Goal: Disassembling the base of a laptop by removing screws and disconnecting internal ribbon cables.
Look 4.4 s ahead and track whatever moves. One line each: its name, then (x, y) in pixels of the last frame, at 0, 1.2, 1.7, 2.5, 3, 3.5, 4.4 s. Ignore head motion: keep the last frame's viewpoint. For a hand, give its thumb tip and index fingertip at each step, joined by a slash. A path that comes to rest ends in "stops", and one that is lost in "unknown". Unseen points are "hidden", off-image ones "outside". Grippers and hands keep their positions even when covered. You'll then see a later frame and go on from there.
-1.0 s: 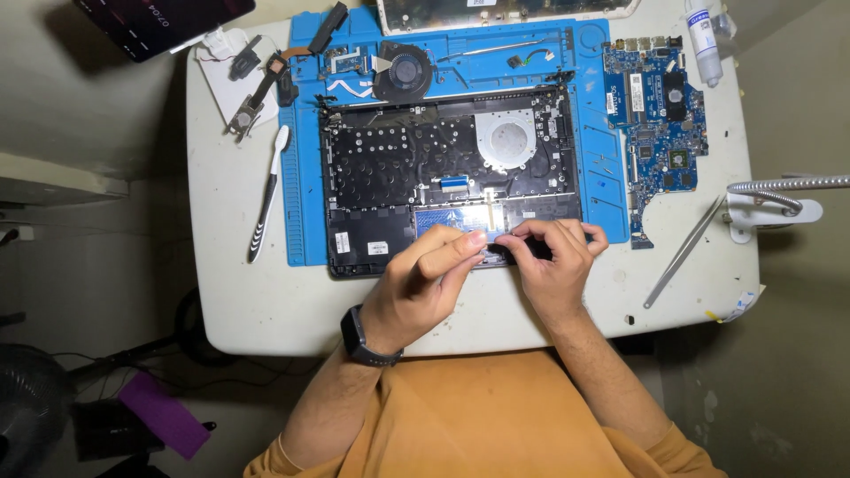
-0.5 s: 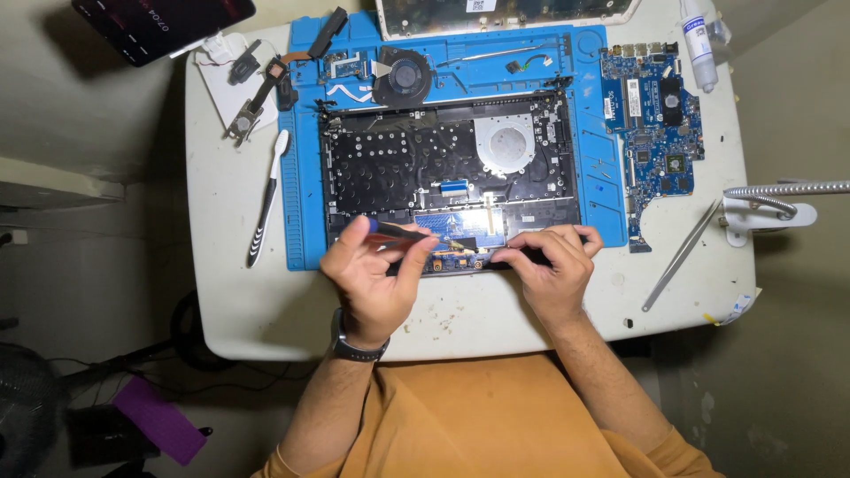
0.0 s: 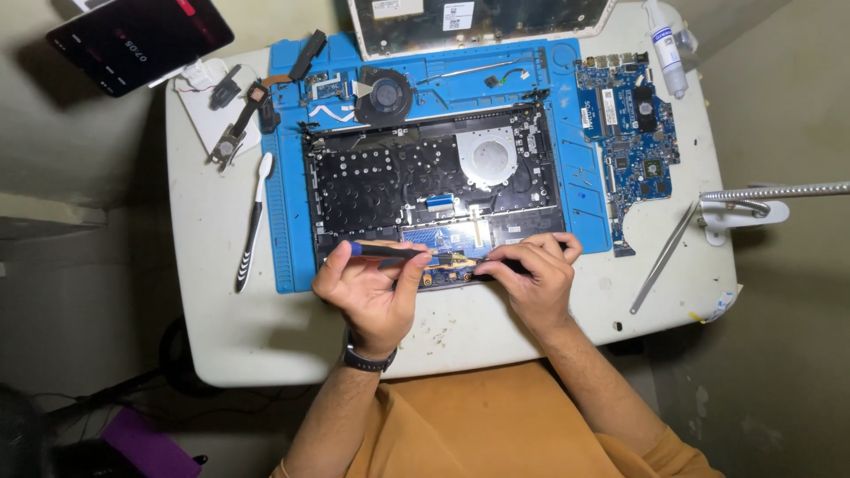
black screwdriver with blue cap: (401, 252) (329, 232) (332, 231) (336, 230) (339, 230) (332, 232) (384, 297)
left hand: (422, 259)/(342, 240) (350, 230)/(272, 232) (350, 230)/(275, 230) (357, 231)/(281, 230) (358, 231)/(284, 228) (354, 232)/(276, 229) (391, 297)/(421, 280)
right hand: (476, 263)/(490, 259) (572, 148)/(577, 156) (573, 153)/(572, 153) (543, 168)/(542, 169) (510, 165)/(506, 166) (608, 84)/(603, 84) (550, 87)/(547, 69)

